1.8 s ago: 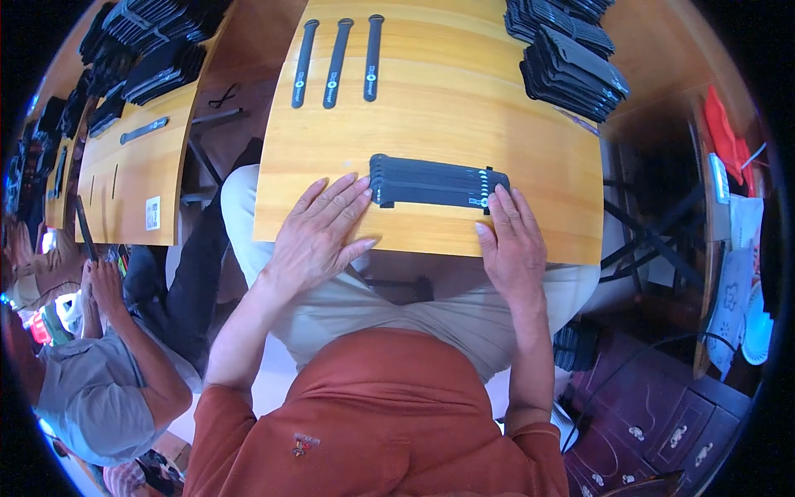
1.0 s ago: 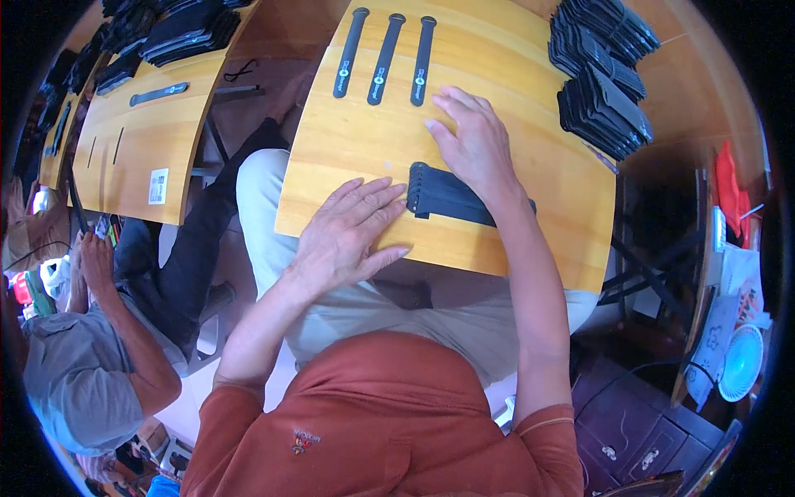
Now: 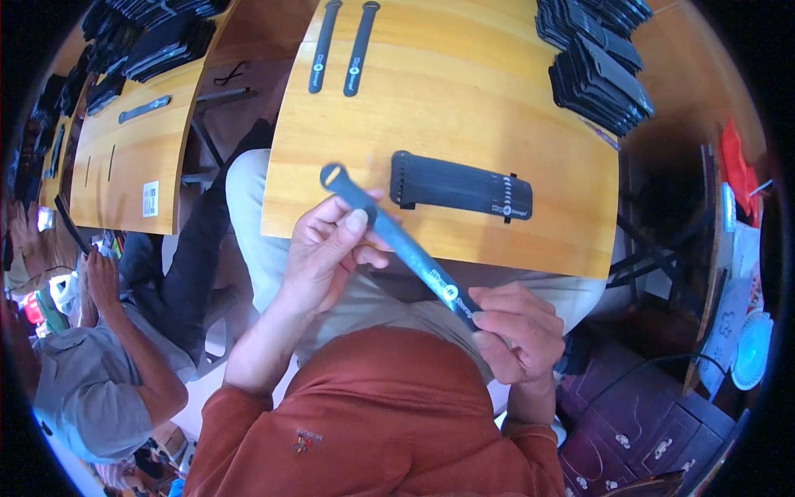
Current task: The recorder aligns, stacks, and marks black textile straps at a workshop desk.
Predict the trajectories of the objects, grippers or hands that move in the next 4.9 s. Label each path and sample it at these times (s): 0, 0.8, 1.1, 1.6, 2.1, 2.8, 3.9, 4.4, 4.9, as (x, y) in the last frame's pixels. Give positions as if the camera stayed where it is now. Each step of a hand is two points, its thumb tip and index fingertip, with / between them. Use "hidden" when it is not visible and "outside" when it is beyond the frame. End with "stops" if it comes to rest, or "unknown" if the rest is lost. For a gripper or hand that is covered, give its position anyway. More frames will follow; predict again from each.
black strap with logo: (402, 246) (446, 244) (433, 224) (380, 234) (422, 225) (453, 217) (459, 204) stops
left hand: (353, 216)/(378, 198) (409, 250)/(413, 222) (402, 225)/(399, 189) (370, 188)/(364, 154) (310, 181)/(357, 179) (381, 207)/(384, 198) (382, 194)/(381, 197) stops
right hand: (469, 330)/(478, 316) (495, 298)/(498, 298) (485, 282)/(486, 274) (465, 284)/(464, 280) (486, 271)/(491, 267) (524, 231)/(524, 222) (527, 218)/(527, 210) stops

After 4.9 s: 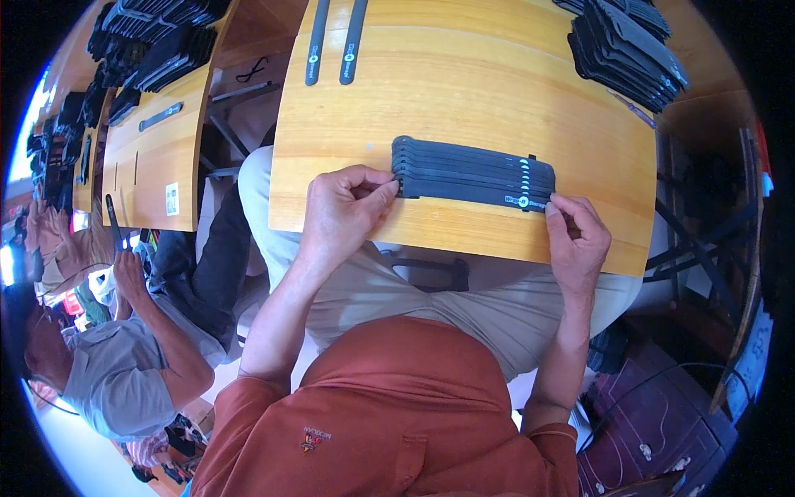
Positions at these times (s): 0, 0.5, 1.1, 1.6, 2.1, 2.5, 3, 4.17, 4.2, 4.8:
right hand: (551, 208)/(552, 200) (549, 208)/(551, 200) (549, 206)/(550, 199) (548, 209)/(549, 202) (548, 208)/(549, 201) (550, 208)/(550, 201) (551, 206)/(551, 199) (544, 210)/(544, 199) (540, 210)/(541, 199) (389, 233)/(405, 182)

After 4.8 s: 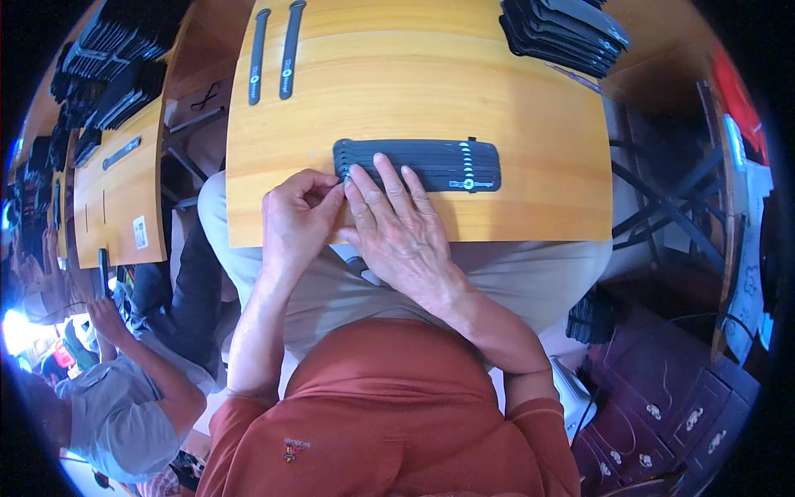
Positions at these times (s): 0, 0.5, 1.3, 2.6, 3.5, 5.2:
black strap with logo: (291, 48) (291, 48) (291, 48) (347, 59) (391, 218) (420, 192)
left hand: (339, 188)/(334, 187) (337, 189)/(331, 188) (369, 225)/(365, 173) (324, 203)/(321, 184) (326, 221)/(330, 210) (344, 197)/(343, 195)
right hand: (344, 236)/(352, 184) (439, 220)/(455, 181) (468, 215)/(484, 184) (384, 68)/(374, 58) (481, 226)/(484, 213) (501, 198)/(502, 186)

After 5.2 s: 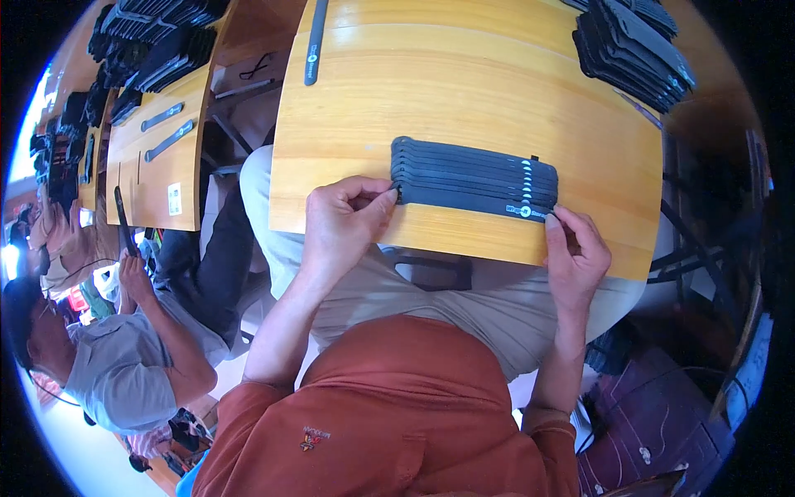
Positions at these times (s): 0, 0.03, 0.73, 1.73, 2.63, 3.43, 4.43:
right hand: (551, 221)/(554, 208) (551, 220)/(554, 208) (547, 216)/(550, 208) (547, 215)/(551, 207) (547, 221)/(555, 202) (547, 216)/(550, 205) (445, 228)/(454, 198)

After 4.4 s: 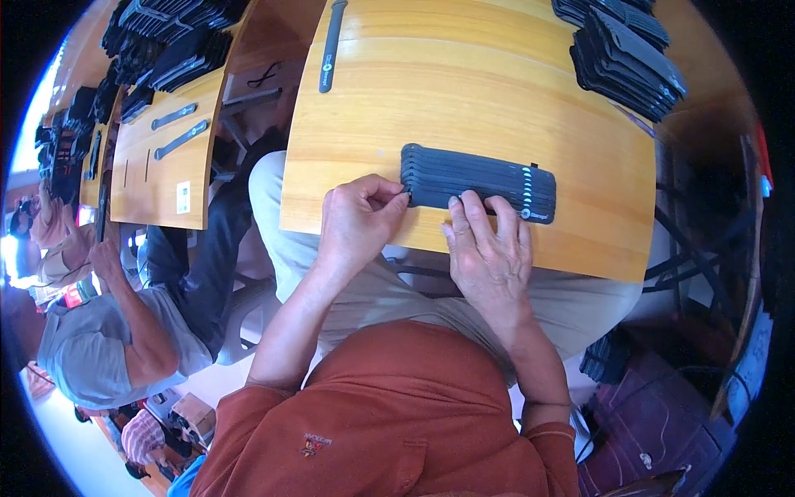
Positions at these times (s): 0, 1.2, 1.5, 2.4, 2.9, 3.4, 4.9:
black strap with logo: (332, 45) (332, 45) (332, 45) (332, 45) (334, 41) (320, 163) (471, 223)
left hand: (402, 199)/(397, 194) (402, 217)/(406, 189) (395, 227)/(399, 191) (400, 235)/(398, 194) (403, 236)/(404, 206) (304, 254)/(317, 251) (394, 211)/(396, 210)
right hand: (450, 232)/(459, 203) (516, 241)/(527, 217) (517, 242)/(532, 211) (467, 178)/(475, 145) (331, 97)/(334, 73) (347, 254)/(340, 217) (547, 244)/(548, 229)

